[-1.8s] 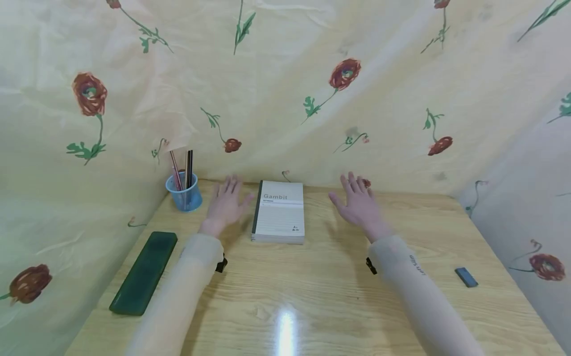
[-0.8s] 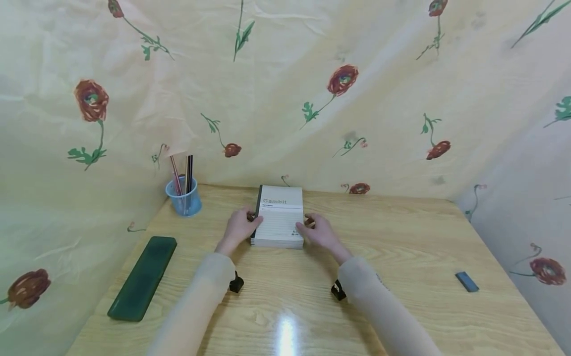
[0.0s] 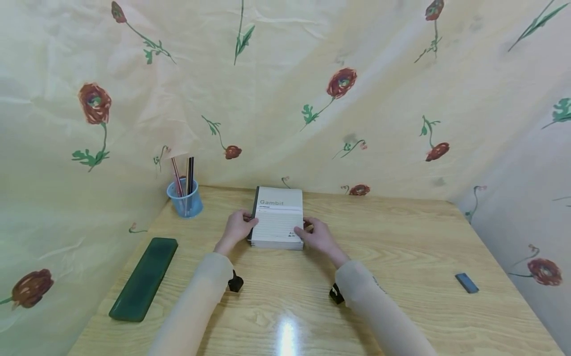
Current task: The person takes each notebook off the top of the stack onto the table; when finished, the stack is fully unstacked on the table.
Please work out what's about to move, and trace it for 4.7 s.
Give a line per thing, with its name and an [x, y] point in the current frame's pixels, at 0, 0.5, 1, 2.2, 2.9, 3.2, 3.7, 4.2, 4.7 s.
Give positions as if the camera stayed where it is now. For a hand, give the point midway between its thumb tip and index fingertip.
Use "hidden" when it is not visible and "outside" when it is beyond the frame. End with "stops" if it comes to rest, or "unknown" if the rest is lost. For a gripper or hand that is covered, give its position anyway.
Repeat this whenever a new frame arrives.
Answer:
grey Gambit notebook: [277, 214] [268, 212] [232, 211] [225, 220] stops
left hand: [264, 218] [244, 214] [217, 215] [212, 226] [224, 211] [247, 211] [269, 222] stops

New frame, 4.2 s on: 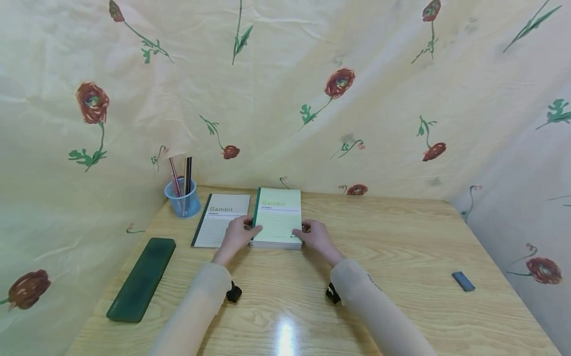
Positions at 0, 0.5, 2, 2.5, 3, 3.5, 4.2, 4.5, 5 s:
green Gambit notebook: [277, 215] [281, 216] [332, 223] stops
right hand: [306, 229] [311, 227] [365, 235] [366, 235] [362, 222] [325, 217] [306, 224] stops

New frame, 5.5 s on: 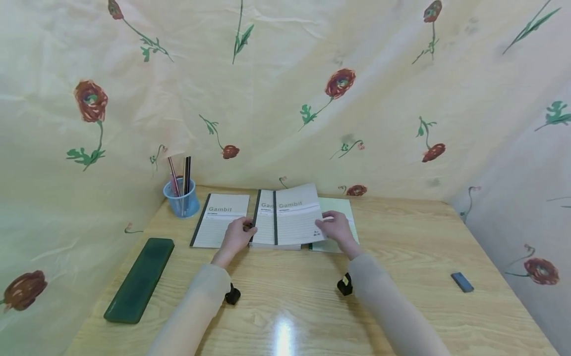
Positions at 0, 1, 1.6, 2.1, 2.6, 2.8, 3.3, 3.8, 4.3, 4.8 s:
grey Gambit notebook: [299, 215] [386, 220] [388, 227] stops
right hand: [329, 219] [418, 227] [424, 233] [423, 236] [424, 237] [425, 234] [383, 214] [331, 216] [305, 226] [303, 228]

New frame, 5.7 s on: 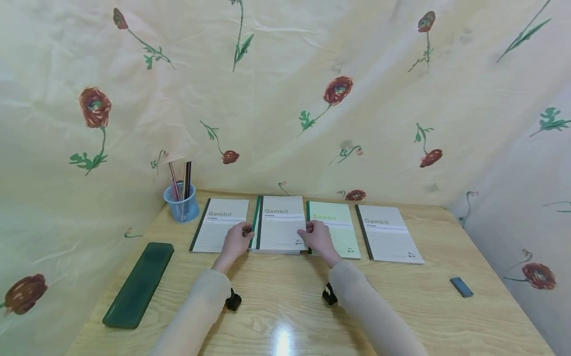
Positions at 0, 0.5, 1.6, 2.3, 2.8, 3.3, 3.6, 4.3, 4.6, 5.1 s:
grey Gambit notebook: [282, 222] [303, 222] [404, 271] [413, 295] [420, 315] stops
right hand: [311, 230] [334, 226] [445, 280] unknown

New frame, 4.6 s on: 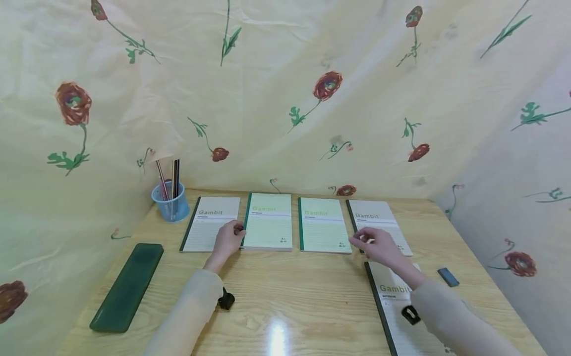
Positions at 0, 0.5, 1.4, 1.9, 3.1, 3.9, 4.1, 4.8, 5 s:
green Gambit notebook: [269, 220] [269, 220] [269, 220] [269, 219] [291, 222] [323, 249] [332, 263] [337, 300] [338, 302]
right hand: [361, 239] [317, 227] [295, 228] [296, 229] [320, 224] [356, 253] [365, 268] [372, 305] [371, 310]

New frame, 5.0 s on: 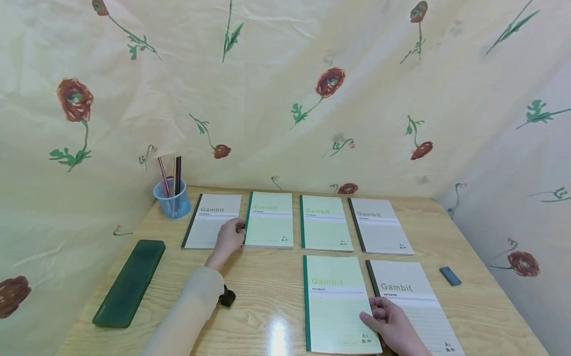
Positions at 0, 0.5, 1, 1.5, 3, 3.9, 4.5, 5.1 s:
right hand: [373, 308] [371, 311] [372, 315] [376, 297] [305, 226] [296, 231] [298, 228] [304, 223]

